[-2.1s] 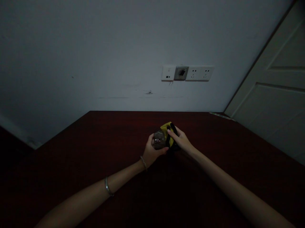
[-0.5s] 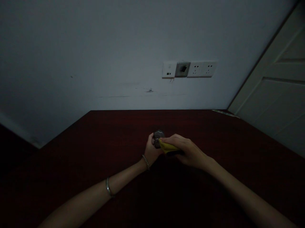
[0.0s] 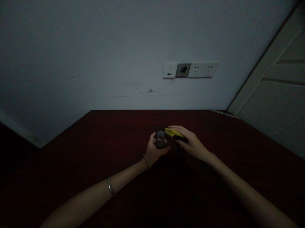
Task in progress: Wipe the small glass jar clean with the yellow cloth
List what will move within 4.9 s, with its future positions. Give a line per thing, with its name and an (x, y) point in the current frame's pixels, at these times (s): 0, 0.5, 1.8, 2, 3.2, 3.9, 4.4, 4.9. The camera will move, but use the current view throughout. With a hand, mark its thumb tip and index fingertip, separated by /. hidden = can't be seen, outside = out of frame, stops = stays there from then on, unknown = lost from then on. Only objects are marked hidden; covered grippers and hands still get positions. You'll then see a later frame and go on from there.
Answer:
yellow cloth with black trim: (175, 136) (174, 137) (168, 141) (168, 143) (171, 141) (167, 142) (170, 132) (164, 144)
right hand: (176, 138)/(168, 129) (176, 142)/(166, 132) (173, 143)/(161, 138) (174, 145)/(162, 140) (175, 144)/(164, 140) (175, 145)/(160, 138) (174, 136)/(164, 130) (174, 147)/(158, 141)

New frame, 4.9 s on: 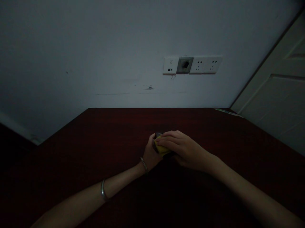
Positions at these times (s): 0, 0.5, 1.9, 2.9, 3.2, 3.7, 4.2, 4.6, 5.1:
small faceted glass jar: (158, 142) (163, 146) (160, 143) (160, 138) (163, 140) (167, 140) (166, 139) (162, 142) (159, 142)
yellow cloth with black trim: (163, 148) (171, 135) (172, 143) (170, 131) (172, 131) (175, 131) (175, 131) (171, 134) (174, 135)
left hand: (172, 154)/(160, 135) (172, 156)/(162, 136) (170, 153)/(159, 136) (174, 151)/(165, 136) (175, 153)/(168, 139) (174, 157)/(167, 131) (172, 160)/(163, 126) (172, 162)/(160, 129) (169, 155)/(157, 134)
right hand: (173, 152)/(155, 145) (176, 139)/(164, 132) (176, 148)/(165, 143) (170, 159)/(166, 119) (167, 156)/(169, 119) (166, 155)/(172, 117) (163, 149)/(172, 117) (162, 161)/(166, 120) (173, 131)/(169, 120)

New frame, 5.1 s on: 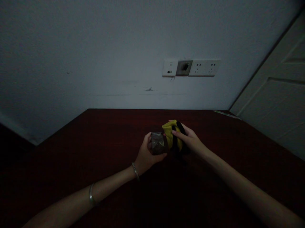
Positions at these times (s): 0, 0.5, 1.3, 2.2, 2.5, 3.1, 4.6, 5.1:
small faceted glass jar: (158, 142) (160, 147) (161, 149) (162, 149) (161, 149) (162, 150) (161, 149) (163, 150)
left hand: (167, 155)/(156, 134) (168, 160)/(158, 137) (168, 161)/(158, 138) (168, 162)/(158, 138) (168, 161)/(158, 138) (170, 165)/(160, 139) (169, 161)/(158, 138) (170, 164)/(161, 138)
right hand: (172, 131)/(168, 121) (174, 134)/(168, 127) (169, 140)/(163, 136) (171, 140)/(165, 133) (170, 144)/(163, 137) (172, 139)/(166, 134) (171, 145)/(164, 140) (171, 144)/(162, 137)

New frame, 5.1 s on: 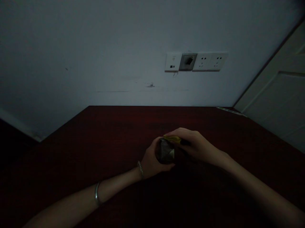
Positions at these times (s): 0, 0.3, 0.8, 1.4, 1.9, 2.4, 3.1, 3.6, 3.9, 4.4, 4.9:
yellow cloth with black trim: (175, 141) (176, 147) (180, 141) (185, 141) (172, 128) (168, 136) (167, 137) (166, 147) (168, 135) (165, 146) (170, 135)
left hand: (174, 165)/(164, 138) (173, 165)/(162, 138) (173, 162)/(162, 138) stops
right hand: (175, 144)/(166, 138) (177, 151)/(165, 144) (173, 142)/(167, 138) (180, 129)/(174, 125) (174, 131)/(165, 129) (171, 138)/(162, 139) (171, 139)/(163, 137) (172, 150)/(163, 151) (170, 136)/(163, 138) (171, 149)/(159, 150) (172, 137)/(164, 137)

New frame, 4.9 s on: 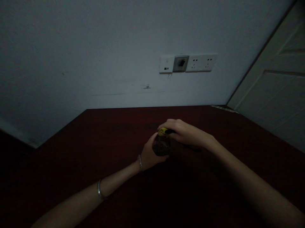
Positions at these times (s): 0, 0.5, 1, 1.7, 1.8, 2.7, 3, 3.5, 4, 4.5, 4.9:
small faceted glass jar: (162, 146) (161, 143) (160, 143) (161, 144) (161, 144) (162, 144) (160, 144) (161, 143) (161, 146) (160, 142) (155, 139)
yellow cloth with black trim: (165, 132) (172, 127) (172, 134) (170, 132) (170, 133) (168, 133) (167, 141) (168, 131) (163, 140) (168, 131) (165, 138)
left hand: (169, 156)/(160, 132) (168, 156)/(158, 134) (168, 154)/(158, 135) (169, 156)/(159, 134) (169, 156)/(159, 134) (169, 156)/(158, 134) (168, 154)/(158, 134) (168, 154)/(159, 134) (169, 154)/(160, 135) (168, 154)/(159, 135) (165, 147)/(157, 134)
right hand: (167, 133)/(159, 134) (170, 130)/(163, 128) (165, 137)/(161, 135) (165, 136)/(161, 132) (165, 137)/(160, 134) (165, 135)/(160, 135) (168, 143)/(162, 146) (169, 132)/(163, 133) (167, 141)/(157, 142) (171, 133)/(162, 132) (166, 140)/(156, 139)

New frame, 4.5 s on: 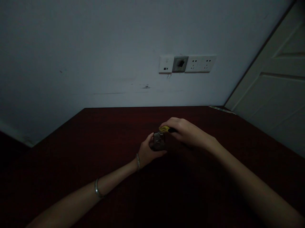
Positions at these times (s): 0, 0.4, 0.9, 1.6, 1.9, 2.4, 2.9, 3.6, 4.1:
yellow cloth with black trim: (167, 129) (163, 136) (173, 126) (177, 138) (182, 139) (179, 138) (174, 133) (168, 134) (166, 138)
left hand: (167, 153)/(158, 134) (164, 146)/(156, 133) (166, 149)/(159, 134) (169, 150)/(162, 139) (170, 152)/(163, 140) (169, 149)/(161, 137) (173, 158)/(163, 136) (173, 156)/(162, 138) (172, 153)/(162, 139)
right hand: (170, 131)/(161, 131) (165, 138)/(155, 137) (173, 128)/(163, 124) (171, 140)/(163, 140) (173, 141)/(165, 139) (171, 141)/(163, 139) (173, 137)/(163, 134) (173, 137)/(162, 135) (168, 140)/(159, 141)

